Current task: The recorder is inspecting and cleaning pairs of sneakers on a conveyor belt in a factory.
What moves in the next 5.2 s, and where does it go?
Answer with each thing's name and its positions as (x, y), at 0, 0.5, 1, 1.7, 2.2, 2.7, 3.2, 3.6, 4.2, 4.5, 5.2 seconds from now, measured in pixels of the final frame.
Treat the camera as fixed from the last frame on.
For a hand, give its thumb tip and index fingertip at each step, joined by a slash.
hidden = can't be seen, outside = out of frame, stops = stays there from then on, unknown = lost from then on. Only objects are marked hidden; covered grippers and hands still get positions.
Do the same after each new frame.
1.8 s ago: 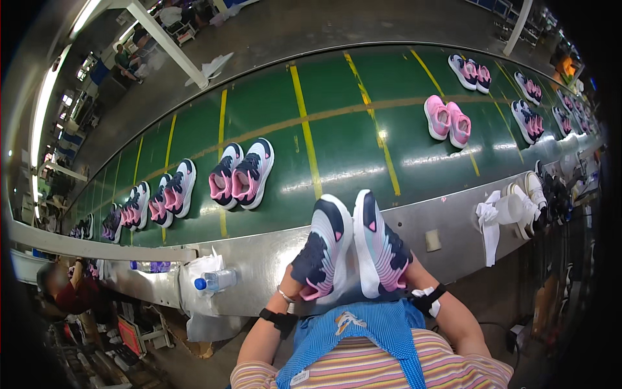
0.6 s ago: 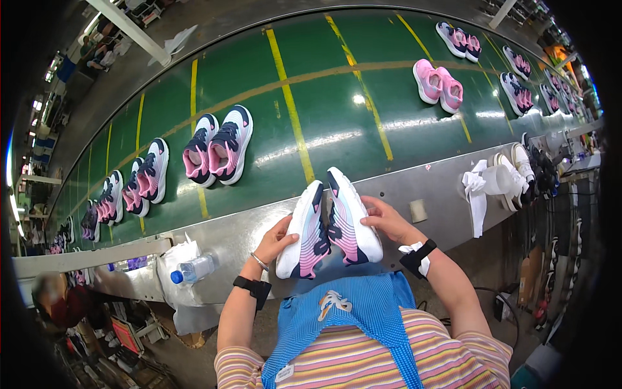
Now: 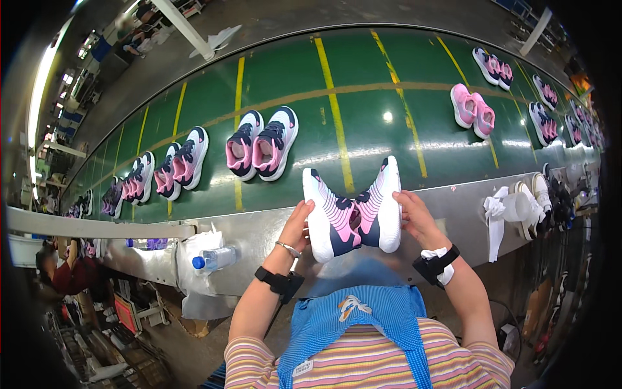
navy, white and pink sneaker: (328, 216) (316, 199) (334, 214) (364, 77) (354, 56) stops
navy, white and pink sneaker: (380, 207) (374, 191) (373, 209) (391, 66) (380, 56) stops
navy, white and pink sneaker: (244, 145) (244, 145) (244, 145) (244, 145) (254, 159) (293, 231) (292, 248) (276, 261) (255, 254) (269, 251) (266, 234)
navy, white and pink sneaker: (275, 143) (275, 143) (275, 143) (275, 143) (285, 155) (335, 233) (344, 250) (354, 265) (346, 255) (337, 238) (311, 226)
left hand: (310, 203)/(310, 199) (298, 191)/(316, 184) (318, 234)/(326, 232) (276, 197)/(266, 175) (287, 209)/(276, 199) (297, 266)/(281, 242) (286, 261)/(293, 239) (267, 266)/(277, 242) (237, 256)/(245, 241) (249, 261)/(255, 240) (263, 249)/(281, 241)
right hand: (396, 194)/(398, 193) (402, 180)/(378, 183) (382, 243)/(382, 227) (388, 104)/(385, 94) (362, 129)/(360, 113) (341, 265)/(357, 230) (349, 256)/(343, 238) (367, 259)/(357, 245) (373, 259)/(369, 239) (363, 253)/(360, 231) (331, 235)/(321, 232)

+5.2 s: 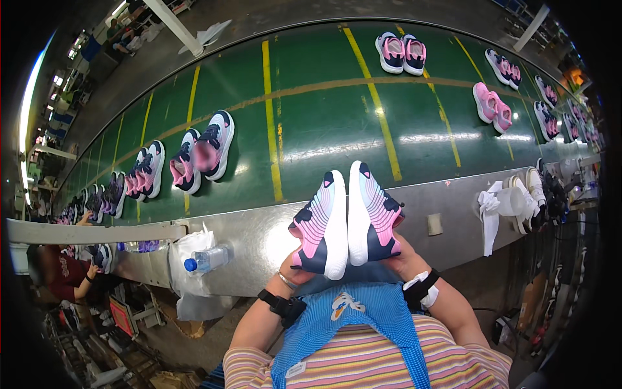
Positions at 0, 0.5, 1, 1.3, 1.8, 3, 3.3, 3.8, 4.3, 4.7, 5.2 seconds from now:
navy, white and pink sneaker: (323, 227) (316, 220) (311, 231) (309, 231) (294, 209) (324, 196) (406, 103) stops
navy, white and pink sneaker: (372, 216) (371, 217) (368, 233) (366, 230) (357, 200) (363, 185) (434, 104) stops
navy, white and pink sneaker: (186, 161) (186, 161) (186, 161) (186, 161) (186, 161) (186, 161) (186, 161) (206, 174) (274, 233) (274, 236) (271, 241)
navy, white and pink sneaker: (214, 146) (214, 146) (214, 146) (214, 146) (214, 146) (214, 146) (214, 146) (236, 154) (316, 224) (321, 231) (323, 240)
left hand: (313, 243)/(327, 233) (318, 256)/(293, 223) (292, 238)/(292, 229) (300, 237)/(295, 223) (270, 203)/(289, 196) (320, 235)/(313, 221) (233, 187)/(221, 167) (237, 194)/(227, 179) (280, 266)/(270, 249) (276, 247)/(286, 240) (282, 250)/(280, 227)
right hand: (383, 224)/(369, 222) (374, 251)/(397, 215) (378, 243)/(380, 221) (375, 233)/(377, 214) (380, 188)/(366, 184) (361, 229)/(356, 222) (428, 149)/(425, 132) (376, 191)/(376, 175) (331, 253)/(341, 223) (332, 249)/(328, 237) (330, 246)/(325, 236)

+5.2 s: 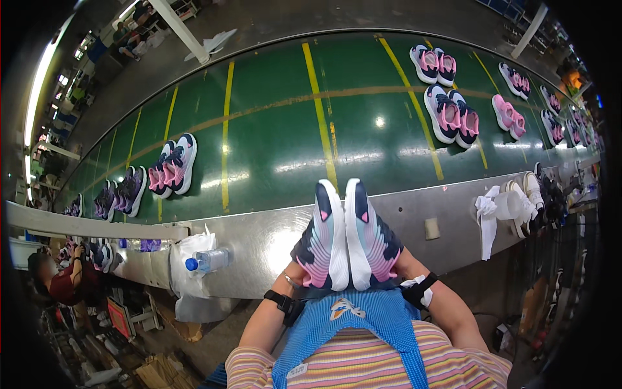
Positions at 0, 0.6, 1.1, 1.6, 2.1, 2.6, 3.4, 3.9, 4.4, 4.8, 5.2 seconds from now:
navy, white and pink sneaker: (324, 237) (299, 251) (299, 237) (297, 244) (290, 240) (284, 223) (300, 221) (329, 79) (328, 64) stops
navy, white and pink sneaker: (370, 236) (379, 246) (362, 225) (343, 240) (340, 231) (339, 204) (330, 216) (358, 71) (353, 65) stops
navy, white and pink sneaker: (160, 169) (160, 169) (160, 169) (160, 169) (160, 169) (160, 169) (160, 169) (160, 169) (167, 170) (234, 203) (263, 228)
navy, white and pink sneaker: (180, 164) (180, 164) (180, 164) (180, 164) (180, 164) (180, 164) (180, 164) (180, 164) (191, 165) (272, 197) (298, 225)
left hand: (327, 249)/(324, 226) (282, 257)/(281, 236) (299, 266)/(298, 242) (286, 249)/(286, 234) (281, 241)/(275, 229) (264, 210)/(278, 210) (305, 251)/(297, 238) (235, 198)/(223, 185) (195, 200)/(188, 192) (278, 256)/(270, 245) (270, 250)/(264, 238)
right hand: (373, 243)/(367, 234) (394, 253)/(391, 236) (383, 252)/(374, 233) (361, 248)/(356, 230) (350, 229)/(355, 215) (360, 190)/(352, 189) (325, 276)/(315, 259) (357, 103)/(353, 93) (345, 116)/(342, 101) (294, 238)/(306, 204) (322, 250)/(329, 224)

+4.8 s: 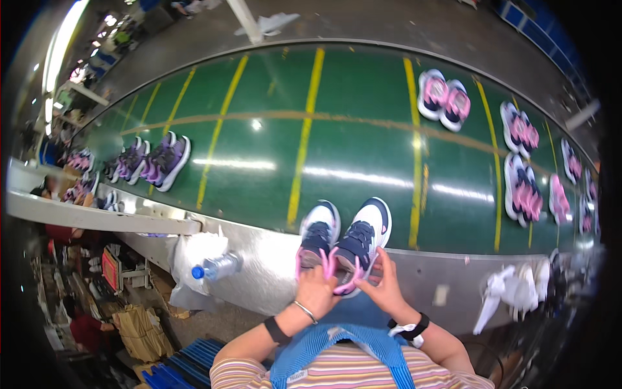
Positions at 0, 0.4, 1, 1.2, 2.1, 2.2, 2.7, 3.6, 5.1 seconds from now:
navy, white and pink sneaker: (317, 243) (333, 267) (331, 277) (334, 278) (302, 289) (299, 288) (284, 287) (296, 276) (278, 245)
navy, white and pink sneaker: (361, 245) (370, 272) (376, 280) (378, 281) (376, 305) (377, 304) (370, 302) (349, 285) (336, 254)
left hand: (336, 295)/(330, 282) (321, 280)/(317, 265) (319, 285)/(327, 274) (321, 286)/(330, 275) (290, 288)/(300, 267) (284, 289)/(294, 266) (260, 279)/(268, 265) (289, 272)/(291, 253) (258, 223)/(280, 220)
right hand: (360, 283)/(380, 250) (377, 294)/(391, 271) (380, 282)/(370, 275) (381, 285)/(372, 275) (386, 308)/(386, 287) (389, 309)/(389, 288) (394, 309)/(396, 293) (368, 289)/(369, 270) (370, 245)/(361, 235)

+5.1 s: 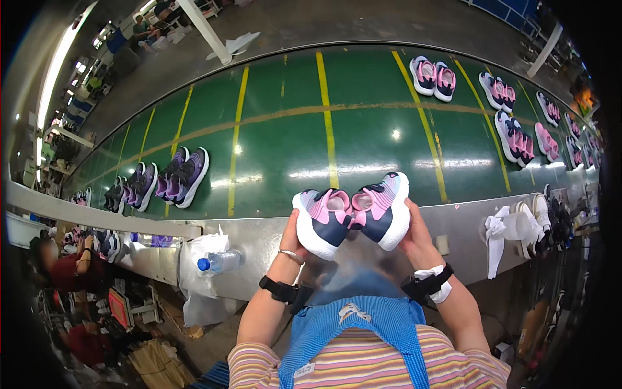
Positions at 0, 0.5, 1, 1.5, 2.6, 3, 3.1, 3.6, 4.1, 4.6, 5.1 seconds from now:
navy, white and pink sneaker: (322, 222) (325, 225) (322, 232) (316, 232) (313, 229) (327, 207) (348, 171) (377, 121) stops
navy, white and pink sneaker: (382, 212) (369, 222) (367, 229) (364, 233) (351, 226) (363, 199) (380, 165) (404, 124) stops
black and purple sneaker: (172, 175) (172, 175) (172, 175) (172, 175) (172, 175) (172, 175) (172, 175) (175, 172) (213, 189) (290, 237) (288, 240)
black and purple sneaker: (191, 177) (191, 177) (191, 177) (191, 177) (191, 177) (191, 177) (191, 177) (198, 177) (238, 174) (328, 241) (326, 247)
left hand: (295, 206)/(314, 202) (300, 223)/(311, 220) (311, 257)/(312, 244) (306, 257)/(310, 243) (313, 261)/(306, 244) (318, 243)/(309, 225) (299, 220)/(288, 202) (185, 202)/(183, 200) (243, 218)/(233, 211) (286, 271)/(272, 253) unknown
right hand: (407, 199)/(394, 197) (391, 224)/(379, 220) (376, 253)/(375, 239) (371, 247)/(365, 240) (356, 267)/(360, 243) (364, 235)/(361, 232) (379, 197)/(376, 193) (405, 168)/(402, 153) (320, 233)/(320, 216) (335, 269)/(351, 246) (341, 263)/(336, 253)

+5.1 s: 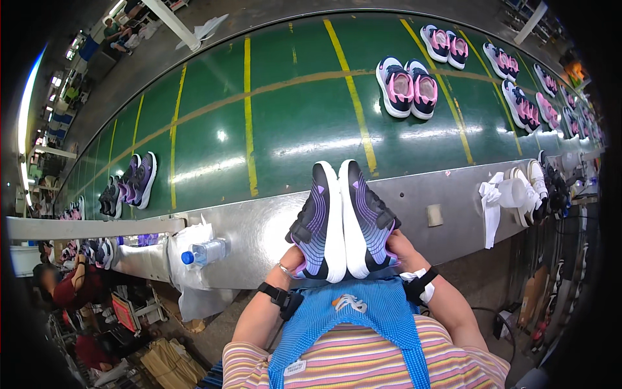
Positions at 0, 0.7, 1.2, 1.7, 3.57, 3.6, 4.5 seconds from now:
black and purple sneaker: (317, 218) (313, 221) (309, 218) (305, 216) (282, 232) (283, 232) (270, 226)
black and purple sneaker: (367, 220) (357, 219) (348, 214) (351, 212) (321, 221) (323, 221) (315, 214)
right hand: (376, 236)/(369, 226) (366, 229)/(357, 224) (364, 219)/(352, 217) (361, 215)/(350, 211) (350, 240)/(351, 221) (354, 233)/(357, 216) (340, 215)/(339, 202)

